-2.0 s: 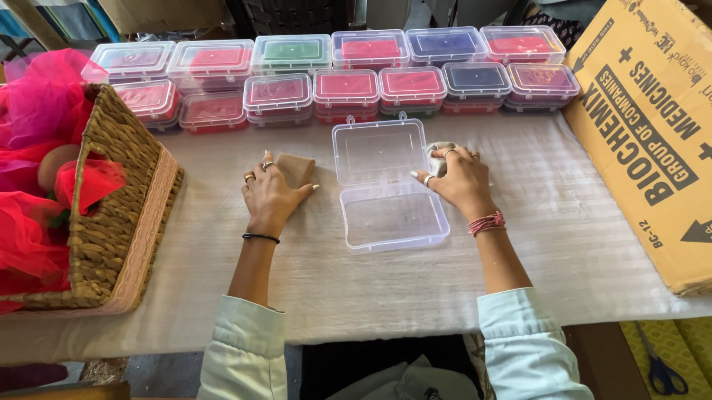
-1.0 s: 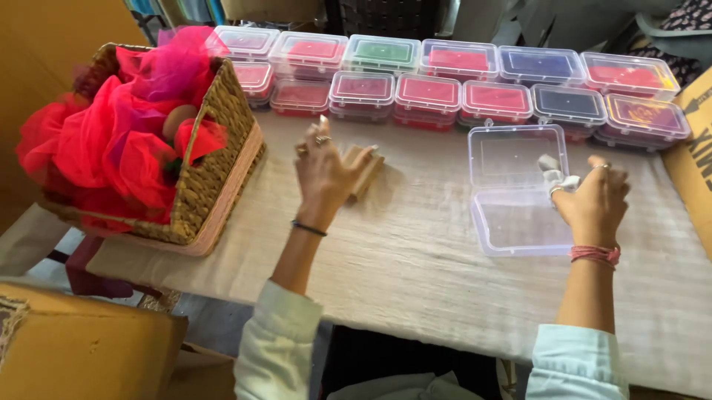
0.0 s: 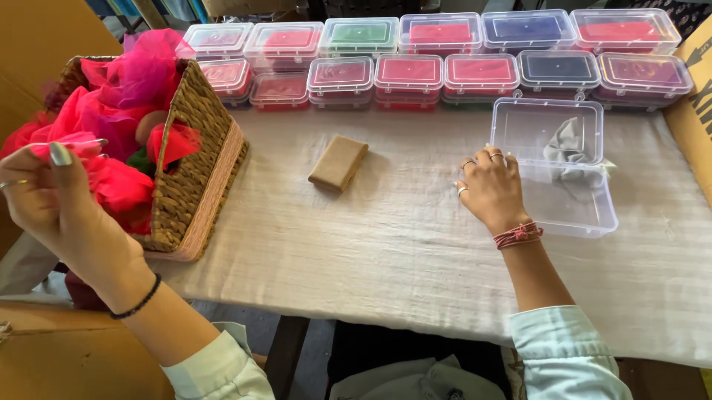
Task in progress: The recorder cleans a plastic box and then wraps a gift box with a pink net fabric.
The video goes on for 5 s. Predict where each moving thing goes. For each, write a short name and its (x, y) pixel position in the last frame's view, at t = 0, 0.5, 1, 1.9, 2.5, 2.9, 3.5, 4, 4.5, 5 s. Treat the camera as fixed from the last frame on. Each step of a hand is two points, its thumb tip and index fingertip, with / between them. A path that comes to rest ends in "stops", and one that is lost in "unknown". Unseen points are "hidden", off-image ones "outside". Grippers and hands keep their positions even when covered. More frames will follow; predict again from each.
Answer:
pink net fabric: (95, 172) (218, 178) (456, 140) (429, 169) (418, 183) (410, 179) (430, 173) (447, 156) (450, 155) (461, 185)
left hand: (64, 142)/(59, 150) (345, 179)/(343, 170) (476, 172)/(469, 124) (417, 146)/(410, 144) (395, 141)/(403, 143) (372, 131)/(369, 125) (362, 134)/(363, 119) (430, 165)/(424, 154) (450, 204)/(441, 200) (453, 191)/(454, 182)
right hand: (456, 185)/(465, 167) (442, 184)/(445, 158) (459, 167)/(451, 156) (398, 250)/(396, 228) (421, 184)/(431, 163) (436, 175)/(456, 147) (464, 191)/(496, 181) (450, 187)/(467, 146) (467, 173)/(471, 155) (450, 179)/(466, 136)

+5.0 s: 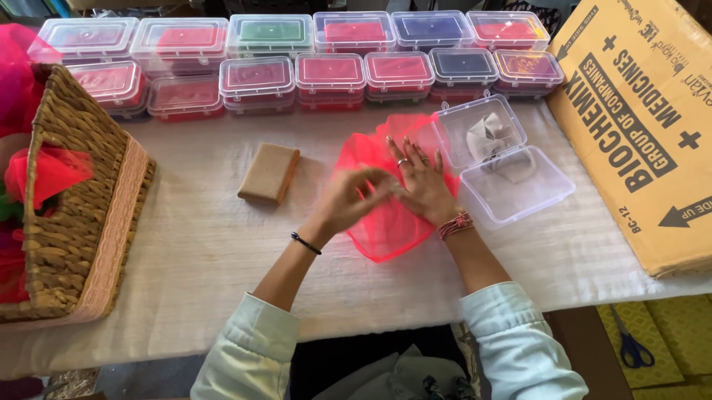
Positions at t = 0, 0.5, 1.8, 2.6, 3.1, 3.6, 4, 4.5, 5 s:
pink net fabric: (392, 187) (405, 184) (396, 178) (376, 180) (376, 181) (378, 176) (391, 173) (381, 177) (399, 177)
left hand: (389, 195)/(388, 185) (358, 156)/(358, 166) (405, 195)/(405, 183) (352, 187)/(354, 177) (343, 191)/(318, 189) (358, 176)/(338, 177) (372, 181)/(332, 153) (310, 162)/(311, 149) (375, 185)/(331, 155)
right hand: (382, 182)/(391, 139) (390, 188)/(392, 164) (381, 200)/(387, 166) (385, 183)/(394, 157) (379, 197)/(397, 174) (375, 195)/(400, 164) (377, 205)/(372, 169) (369, 205)/(377, 169) (373, 201)/(390, 165)

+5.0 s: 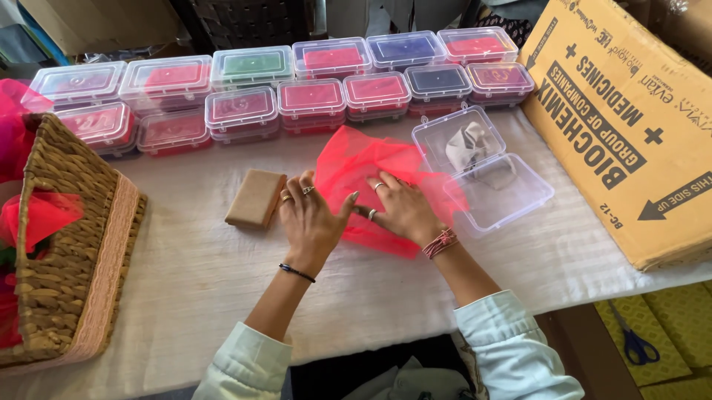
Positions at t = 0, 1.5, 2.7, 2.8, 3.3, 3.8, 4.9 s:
brown paper gift box: (256, 199) (256, 199) (256, 199) (256, 199) (256, 199) (258, 189) (357, 198)
pink net fabric: (378, 189) (362, 195) (367, 215) (367, 218) (361, 203) (358, 208) (369, 211)
left hand: (355, 199)/(309, 173) (359, 209)/(327, 161) (366, 224)/(339, 198) (356, 209)/(348, 189) (346, 189)/(308, 159) (288, 202)/(243, 169) (348, 184)/(322, 138)
right hand: (356, 214)/(369, 177) (367, 204)/(378, 180) (357, 201)/(368, 171) (360, 206)/(367, 172) (359, 199)/(369, 160) (353, 201)/(368, 159) (377, 219)/(356, 168)

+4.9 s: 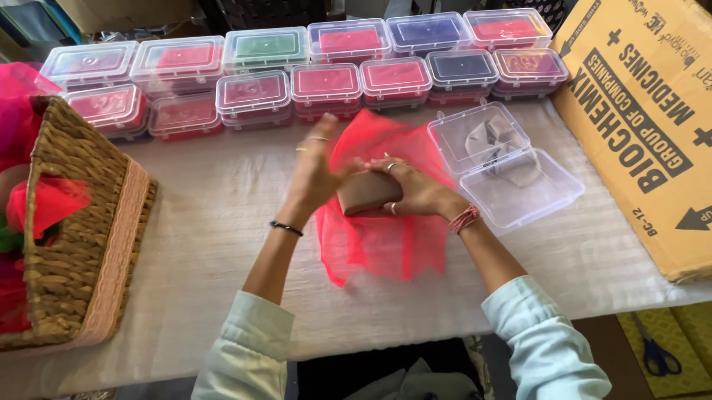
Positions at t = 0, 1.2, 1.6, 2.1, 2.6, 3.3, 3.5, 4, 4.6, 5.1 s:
brown paper gift box: (370, 192) (368, 192) (368, 191) (371, 189) (371, 189) (363, 194) (360, 192) (346, 187) (350, 184) (350, 184)
pink net fabric: (382, 206) (369, 199) (373, 201) (375, 201) (356, 208) (357, 215) (352, 213) (350, 208) (353, 208) (343, 194)
left hand: (361, 176)/(336, 126) (301, 139)/(287, 137) (320, 148)/(277, 135) (335, 243)/(315, 247) (269, 240)/(260, 239) (346, 167)/(332, 151) (310, 140)/(308, 140) (300, 140)/(286, 138) (325, 166)/(295, 154) (281, 149)/(276, 156)
right hand: (389, 214)/(370, 159) (376, 215)/(367, 170) (376, 218)/(366, 172) (373, 276)/(373, 218) (432, 260)/(419, 244) (366, 220)/(365, 179) (368, 219)/(360, 173) (356, 213)/(348, 165) (398, 173)/(419, 158) (421, 147)/(428, 143)

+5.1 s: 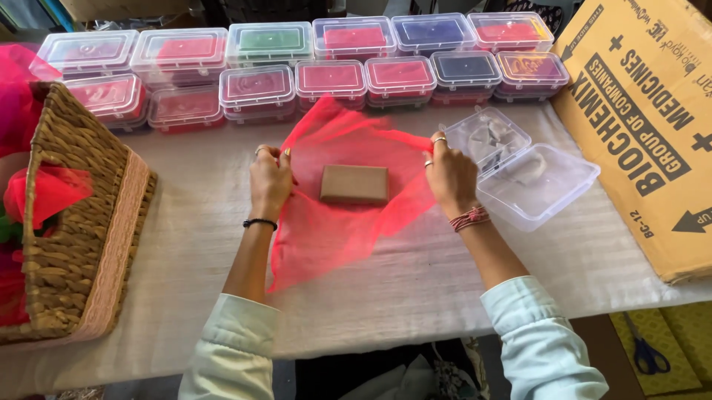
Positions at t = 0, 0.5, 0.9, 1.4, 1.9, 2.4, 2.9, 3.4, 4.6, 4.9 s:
brown paper gift box: (354, 184) (354, 184) (364, 184) (364, 190) stops
pink net fabric: (348, 194) (359, 203) (361, 209) (359, 209) (360, 209) (361, 206) (369, 197) (369, 183) (356, 175) (358, 176)
left hand: (287, 149)/(282, 156) (345, 179)/(344, 169) (350, 224)/(323, 161) (353, 244)/(317, 157) (341, 219)/(309, 153) (348, 220)/(332, 169) (371, 233)/(373, 224) (350, 233)/(359, 196) (277, 173)/(266, 163) (327, 155)/(326, 138)
right hand: (426, 149)/(434, 145) (395, 181)/(399, 170) (370, 207)/(365, 166) (380, 214)/(366, 169) (376, 216)/(367, 170) (374, 207)/(375, 165) (379, 241)/(379, 214) (415, 173)/(407, 173) (397, 164)/(395, 160) (393, 163)/(391, 160)

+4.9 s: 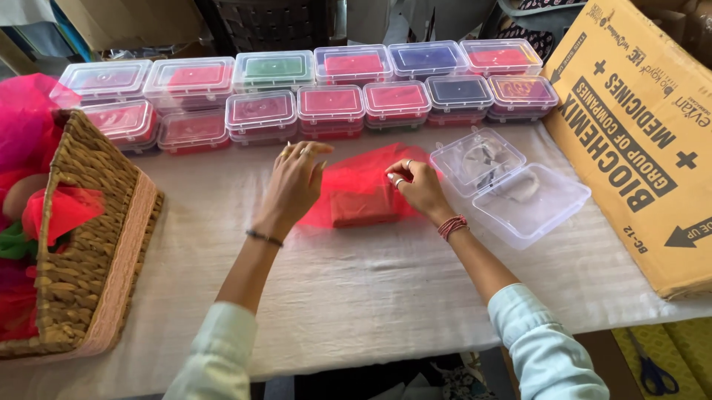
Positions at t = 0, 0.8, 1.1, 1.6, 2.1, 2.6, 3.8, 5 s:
pink net fabric: (358, 189) (372, 186) (366, 179) (361, 182) (352, 181) (359, 179) (361, 186) (372, 190)
left hand: (327, 167)/(327, 152) (339, 186)/(331, 197) (332, 181)/(328, 152) (325, 178)/(313, 171) (297, 180)/(291, 173) (361, 188)/(358, 178) (356, 198)/(355, 183) (357, 187)/(344, 187)
right hand: (392, 176)/(390, 173) (381, 187)/(387, 178) (385, 182)/(386, 179) (396, 173)/(398, 171) (398, 175)/(400, 173) (409, 172)/(400, 168) (390, 185)/(387, 176) (381, 192)/(385, 189)

